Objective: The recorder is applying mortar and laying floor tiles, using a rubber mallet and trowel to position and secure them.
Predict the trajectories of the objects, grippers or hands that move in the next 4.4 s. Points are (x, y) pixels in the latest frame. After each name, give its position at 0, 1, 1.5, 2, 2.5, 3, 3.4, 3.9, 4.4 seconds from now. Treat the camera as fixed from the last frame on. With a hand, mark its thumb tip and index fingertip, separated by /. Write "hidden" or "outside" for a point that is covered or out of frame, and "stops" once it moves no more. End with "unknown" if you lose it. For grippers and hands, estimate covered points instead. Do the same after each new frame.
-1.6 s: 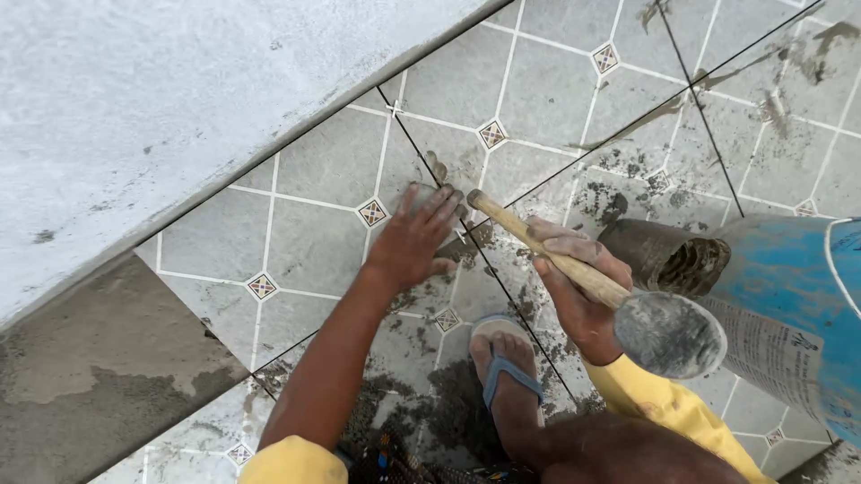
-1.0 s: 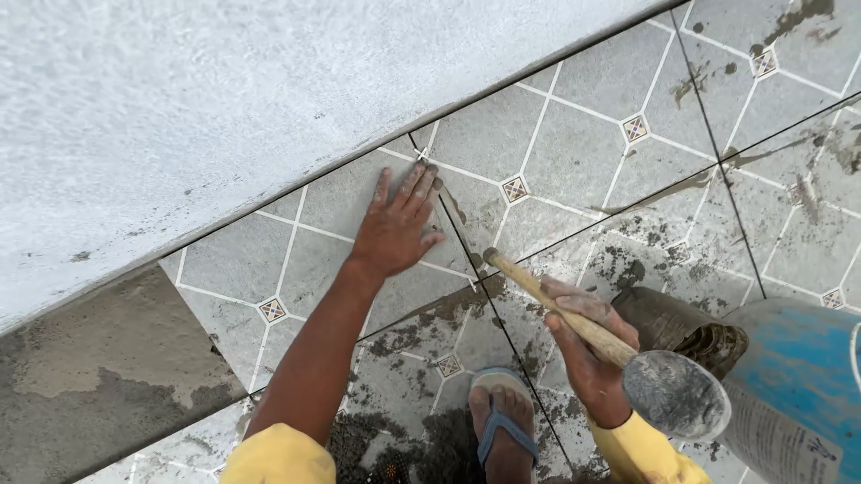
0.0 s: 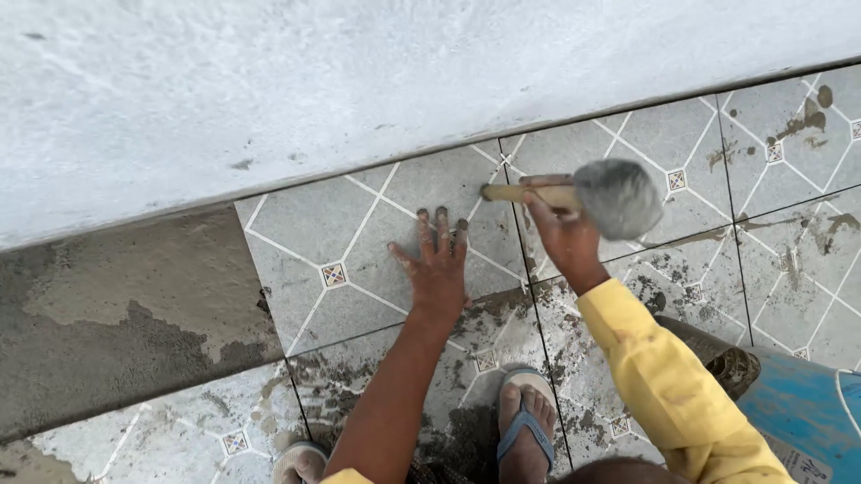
rubber mallet with wooden handle: (581, 198) (603, 198) (576, 182) (585, 193) (655, 297) (664, 292) (530, 254) (509, 199) (494, 207)
left hand: (469, 308)/(462, 220) (473, 307)/(468, 221) (472, 302)/(468, 217) (469, 302)/(466, 217) (488, 250)/(483, 202) (477, 268)/(481, 210) (437, 280)/(429, 195) (430, 287)/(420, 201) (427, 284)/(419, 200)
right hand: (528, 204)/(536, 186) (526, 188)/(530, 172) (532, 184)/(537, 172) (527, 195)/(525, 180) (577, 259)/(583, 250) (587, 258)/(599, 249) (538, 298)/(538, 291) (525, 256)/(518, 247) (522, 257)/(524, 252)

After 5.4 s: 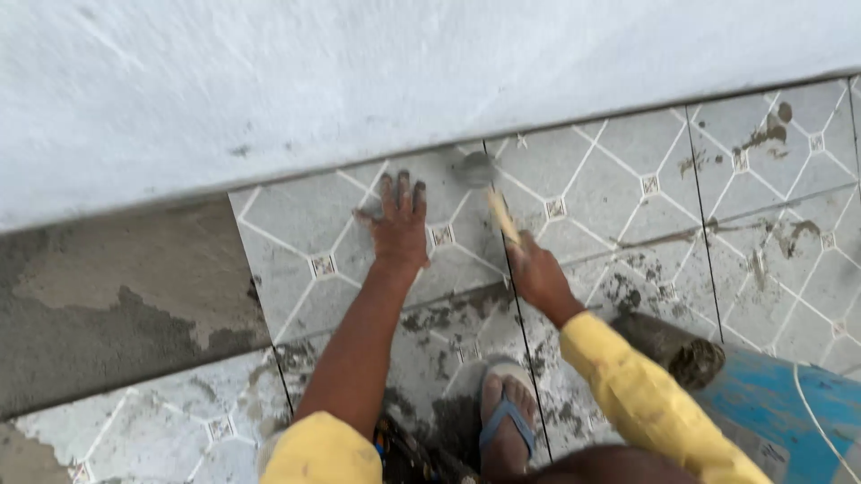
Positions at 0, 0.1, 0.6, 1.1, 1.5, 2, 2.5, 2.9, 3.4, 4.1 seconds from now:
rubber mallet with wooden handle: (492, 196) (499, 202) (525, 176) (510, 182) (507, 173) (447, 205) (462, 224) (471, 242) (514, 206) (473, 234)
left hand: (427, 277)/(421, 195) (428, 278)/(420, 197) (420, 294)/(397, 216) (322, 306)/(303, 233) (320, 309)/(305, 237) (316, 296)/(308, 239) (323, 329)/(344, 290) (392, 326)/(390, 281) (374, 323)/(374, 279) (351, 318)/(367, 282)
right hand: (519, 245)/(523, 240) (514, 247)/(520, 240) (533, 229)/(531, 243) (529, 237)/(521, 245) (509, 236)/(506, 245) (474, 250)/(480, 257) (479, 261)/(487, 276) (484, 287)/(479, 305) (514, 268)/(506, 289) (478, 287)/(481, 308)

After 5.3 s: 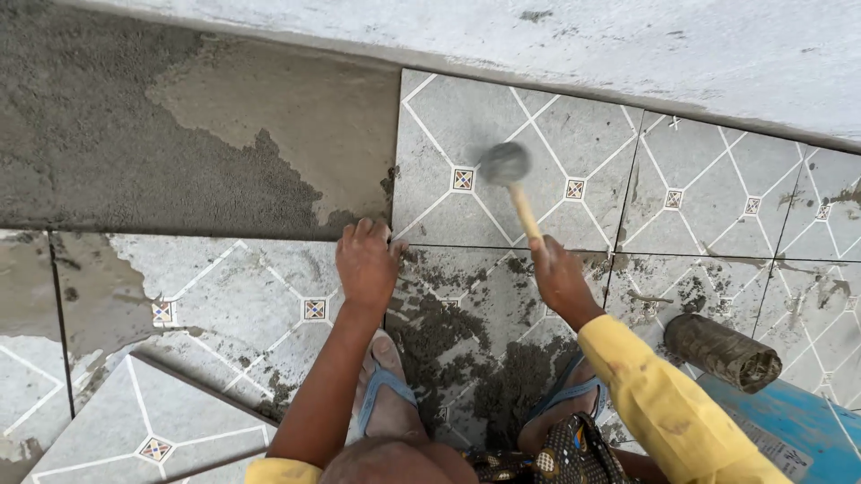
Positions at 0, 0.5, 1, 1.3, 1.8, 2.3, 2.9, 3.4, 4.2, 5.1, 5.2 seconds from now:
rubber mallet with wooden handle: (517, 194) (512, 193) (498, 206) (500, 220) (526, 283) (524, 265) (519, 268) (729, 204) (819, 139) (741, 140) (747, 130)
left hand: (403, 247)/(381, 231) (396, 240)/(381, 239) (396, 244)/(385, 244) (375, 257)/(370, 254) (393, 266)/(398, 230) (582, 196)/(596, 150) (578, 192)/(599, 135) (551, 191)/(573, 116) (550, 168)/(589, 123) (553, 173)/(597, 119) (551, 180)/(591, 124)
right hand: (543, 238)/(538, 255) (536, 244)/(532, 264) (533, 248)/(532, 264) (534, 270)/(543, 278) (558, 335)/(543, 339) (549, 314)/(534, 314) (556, 316)/(524, 321) (702, 237)/(690, 230) (734, 110)/(746, 103) (693, 126)/(694, 119) (698, 121)/(702, 115)

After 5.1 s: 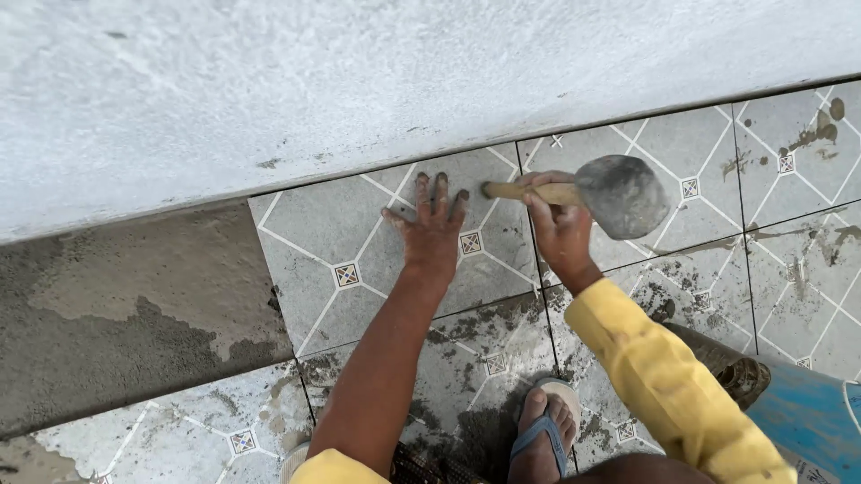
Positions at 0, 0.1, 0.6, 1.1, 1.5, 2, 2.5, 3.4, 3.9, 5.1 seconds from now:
rubber mallet with wooden handle: (587, 195) (587, 183) (621, 187) (562, 190) (583, 192) (572, 198) (547, 204) (486, 217) (482, 223) (440, 358)
left hand: (432, 259)/(460, 194) (433, 266)/(459, 198) (439, 279)/(443, 194) (363, 286)/(385, 206) (378, 287)/(389, 210) (378, 277)/(388, 210) (345, 304)/(326, 218) (310, 302)/(289, 229) (311, 315)/(300, 240) (504, 244)/(507, 184)
right hand: (532, 191)/(532, 184) (535, 186)/(537, 179) (554, 174)/(566, 169) (514, 187)/(526, 177) (513, 179)/(522, 172) (490, 199)/(494, 194) (481, 202)/(489, 195) (438, 222)/(438, 216) (434, 234)/(431, 224) (458, 393)/(456, 369)

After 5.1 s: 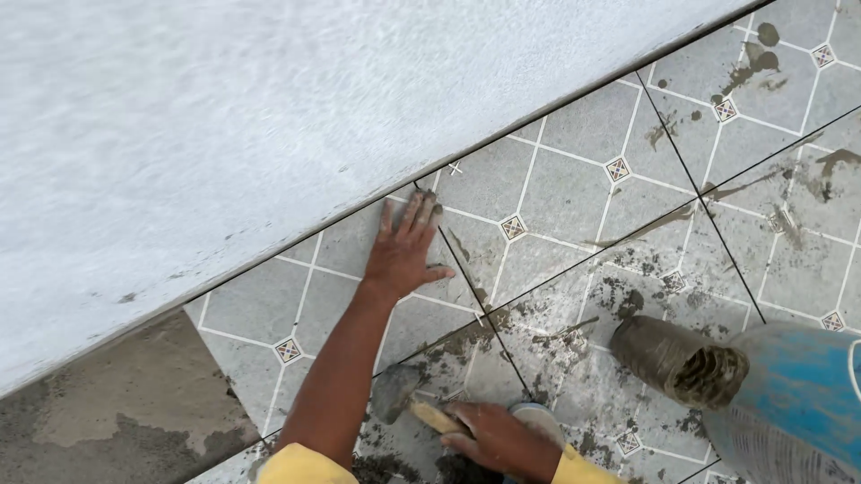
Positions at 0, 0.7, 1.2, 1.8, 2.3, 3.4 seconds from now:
small white cross tile spacer: (455, 168) (455, 168) (435, 155) (267, 424) (261, 428) outside
left hand: (453, 271)/(437, 207) (434, 288)/(413, 235) (259, 448)/(265, 392) (275, 433)/(260, 413) (270, 417)/(266, 417) (273, 414)/(266, 414)
right hand: (447, 443)/(451, 411) (466, 183)/(468, 176) (447, 161)/(452, 155) (314, 391)/(322, 384) (307, 404)/(312, 402) (394, 452)/(402, 428)

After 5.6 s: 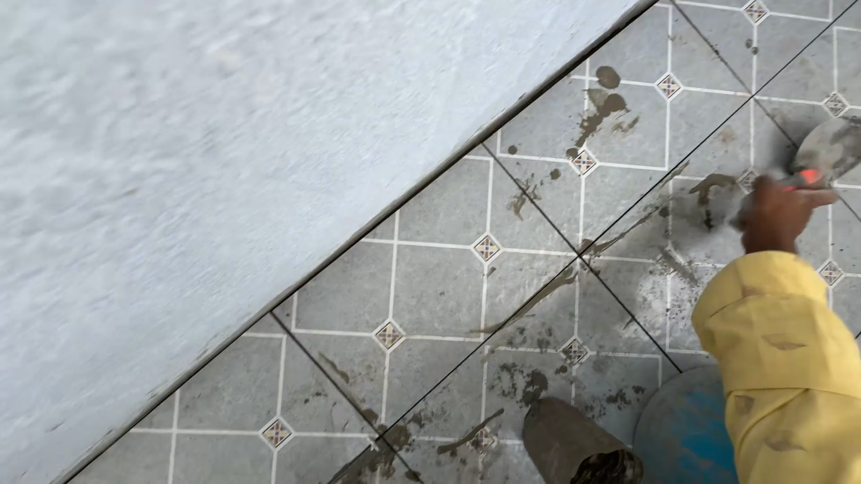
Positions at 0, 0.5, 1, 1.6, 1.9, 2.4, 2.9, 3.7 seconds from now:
steel trowel with orange and black handle: (815, 167) (804, 262) outside outside outside outside outside outside
right hand: (766, 186)/(801, 178) outside outside outside outside outside outside outside

